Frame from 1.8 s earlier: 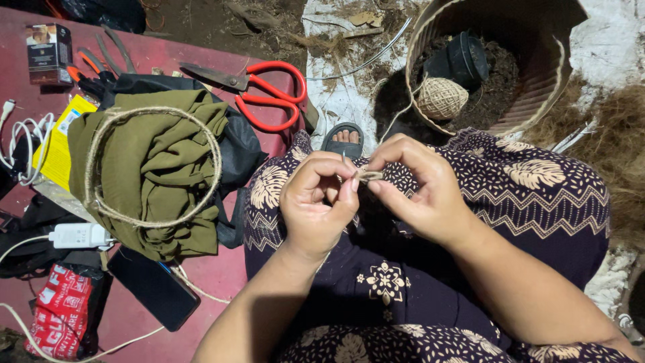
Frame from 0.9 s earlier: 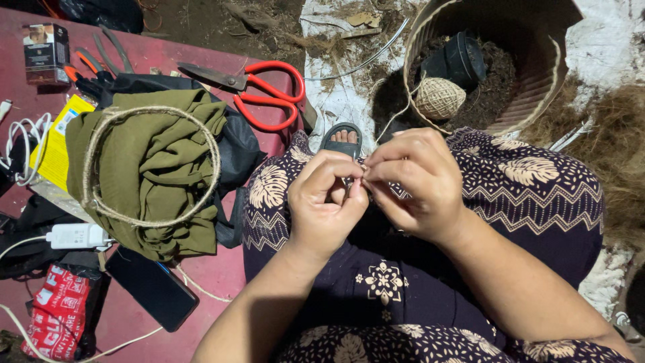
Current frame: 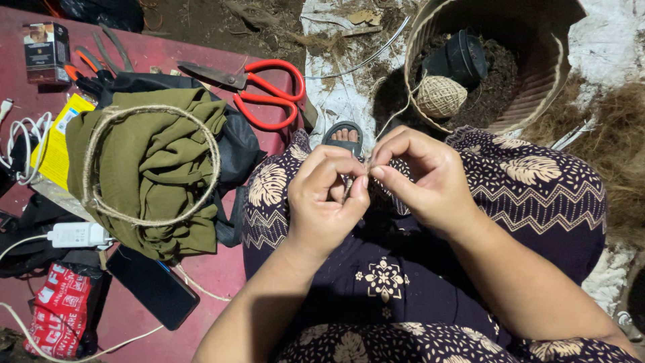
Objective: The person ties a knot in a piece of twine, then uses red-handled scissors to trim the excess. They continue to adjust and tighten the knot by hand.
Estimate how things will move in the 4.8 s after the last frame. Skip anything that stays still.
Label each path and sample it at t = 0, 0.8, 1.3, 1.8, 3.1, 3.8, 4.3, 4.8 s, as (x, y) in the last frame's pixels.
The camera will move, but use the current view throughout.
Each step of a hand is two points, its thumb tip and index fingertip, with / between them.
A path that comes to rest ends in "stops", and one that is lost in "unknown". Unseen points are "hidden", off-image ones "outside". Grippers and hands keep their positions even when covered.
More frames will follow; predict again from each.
length of jute twine: (365, 170) (362, 171) (361, 172) (361, 173) (357, 187) (359, 190) (352, 200) (350, 196)
left hand: (363, 181)/(360, 175) (360, 182)/(357, 177) (359, 180)/(354, 176) (359, 183)/(356, 178) (351, 226)/(356, 212) (349, 192)/(364, 192) (351, 192)/(356, 189) (349, 195)/(343, 193)
right hand: (377, 174)/(381, 169) (368, 179)/(372, 169) (367, 179)/(371, 174) (374, 176)/(385, 169) (377, 184)/(386, 181) (360, 206)/(374, 200) (355, 210)/(367, 207) (350, 201)/(361, 194)

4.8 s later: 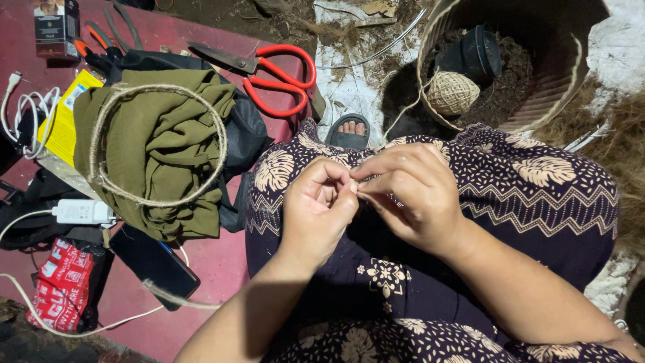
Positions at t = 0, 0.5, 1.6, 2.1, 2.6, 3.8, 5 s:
right hand: (357, 194)/(370, 187) (355, 197)/(366, 191) (373, 184)/(377, 177) (364, 199)/(357, 191) (354, 197)/(363, 191) (360, 197)/(363, 190) (375, 193)/(379, 188)

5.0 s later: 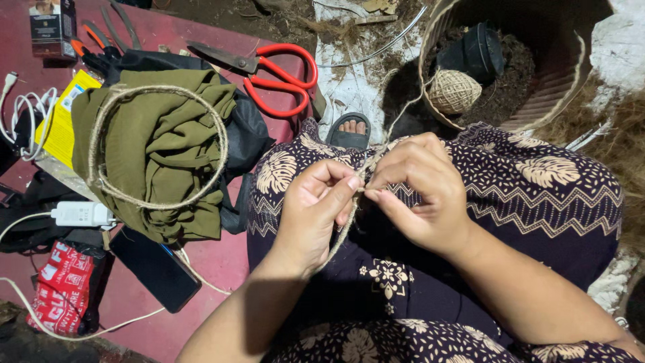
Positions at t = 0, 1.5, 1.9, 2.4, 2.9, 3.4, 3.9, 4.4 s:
left hand: (355, 180)/(353, 181) (358, 180)/(357, 179) (361, 185)/(362, 174) (365, 184)/(363, 178) (362, 186)/(365, 178) (368, 190)/(361, 187) (352, 188)/(348, 185) (359, 200)/(353, 199)
right hand: (374, 193)/(379, 188) (368, 192)/(375, 185) (380, 184)/(390, 179) (383, 185)/(380, 176) (385, 187)/(384, 182) (381, 185)/(377, 183) (381, 186)/(382, 185) (384, 185)/(396, 181)

